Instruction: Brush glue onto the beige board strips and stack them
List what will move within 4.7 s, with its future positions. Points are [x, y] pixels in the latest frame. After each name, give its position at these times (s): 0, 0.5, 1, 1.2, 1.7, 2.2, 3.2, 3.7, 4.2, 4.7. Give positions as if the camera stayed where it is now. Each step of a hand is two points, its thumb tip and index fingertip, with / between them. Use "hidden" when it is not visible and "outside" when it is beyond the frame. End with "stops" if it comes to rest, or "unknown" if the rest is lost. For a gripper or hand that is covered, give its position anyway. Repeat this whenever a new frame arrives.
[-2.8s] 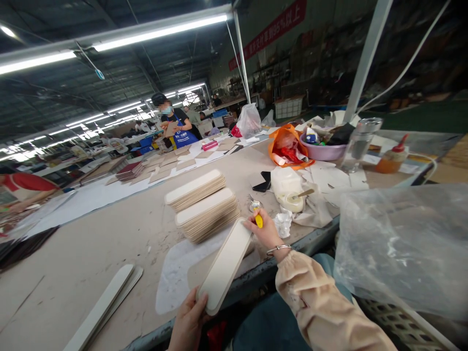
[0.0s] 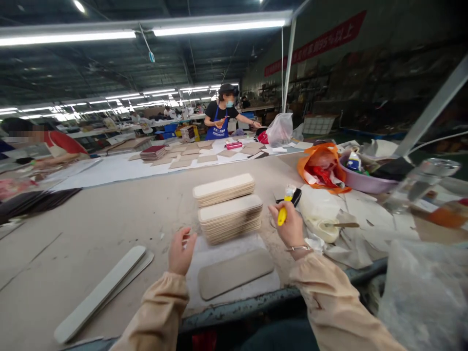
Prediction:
yellow-handled glue brush: [284, 211] [250, 263] [222, 269] [220, 270] [259, 256] [252, 260] [267, 259] [229, 273] [233, 273] [251, 270]
left hand: [194, 238]/[191, 232] [207, 299]/[206, 281] [206, 298]/[206, 293] [206, 298]/[206, 295] [205, 299]/[204, 298] stops
right hand: [271, 210]/[275, 209] [248, 256]/[242, 260] [221, 262]/[219, 270] [219, 263]/[220, 276] [257, 249]/[255, 257] [251, 253]/[248, 260] [265, 257]/[261, 263] [227, 268]/[227, 274] [233, 269]/[232, 275] [249, 267]/[249, 273]

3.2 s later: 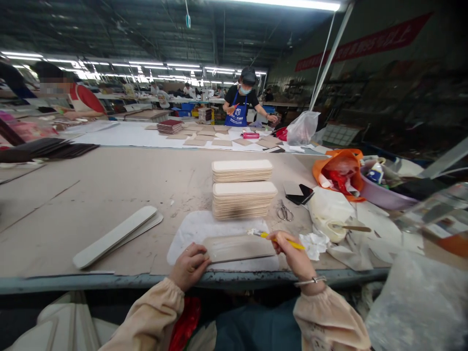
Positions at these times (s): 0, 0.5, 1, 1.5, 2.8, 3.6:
yellow-handled glue brush: [276, 239] [235, 244] [241, 245] [257, 246] [273, 241] [281, 238]
right hand: [276, 236]/[269, 242] [235, 240]/[233, 245] [242, 241]/[239, 246] [256, 244]/[254, 249] [276, 238]/[273, 241] [279, 235]/[276, 238]

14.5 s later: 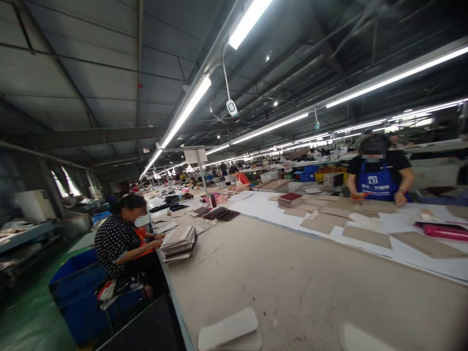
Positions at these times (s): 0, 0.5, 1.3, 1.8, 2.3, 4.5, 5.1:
thin white rounded strip: [228, 329] [228, 329] [228, 329] [228, 329] [228, 329] [222, 312] outside

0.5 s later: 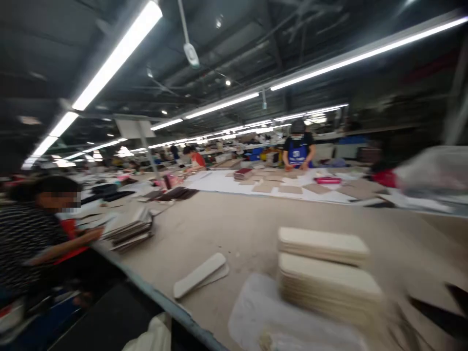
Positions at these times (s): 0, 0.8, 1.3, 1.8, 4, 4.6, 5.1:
thin white rounded strip: [200, 275] [200, 275] [200, 275] [200, 275] [195, 260] [242, 348] outside

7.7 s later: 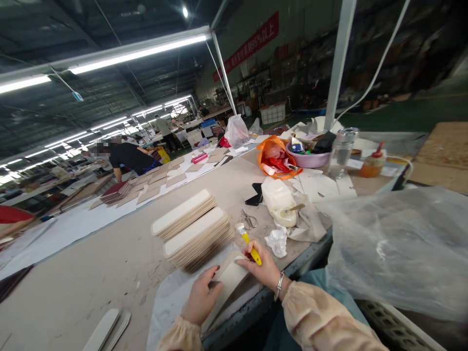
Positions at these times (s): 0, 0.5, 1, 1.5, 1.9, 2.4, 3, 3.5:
yellow-handled glue brush: [250, 245] [254, 246] [256, 246] [255, 246] [250, 251] [252, 251] [248, 270] [255, 257]
beige board strip: [226, 288] [235, 287] [236, 297] [249, 308] [249, 298] [246, 304] [249, 308] [248, 302]
thin white rounded strip: [226, 285] [236, 285] [238, 296] [251, 307] [250, 296] [247, 301] [251, 309] [250, 301]
left hand: [221, 284]/[220, 270] [228, 294]/[232, 296] [231, 295]/[236, 298] [239, 293]/[242, 284] [229, 274]/[230, 273] [225, 274]/[227, 274] [221, 274]/[221, 276] [229, 275]/[229, 275]
right hand: [240, 264]/[249, 255] [244, 264]/[253, 252] [247, 265]/[256, 253] [246, 267]/[255, 254] [239, 273]/[249, 261] [243, 268]/[250, 263] [242, 294]/[252, 283] [245, 272]/[253, 266]

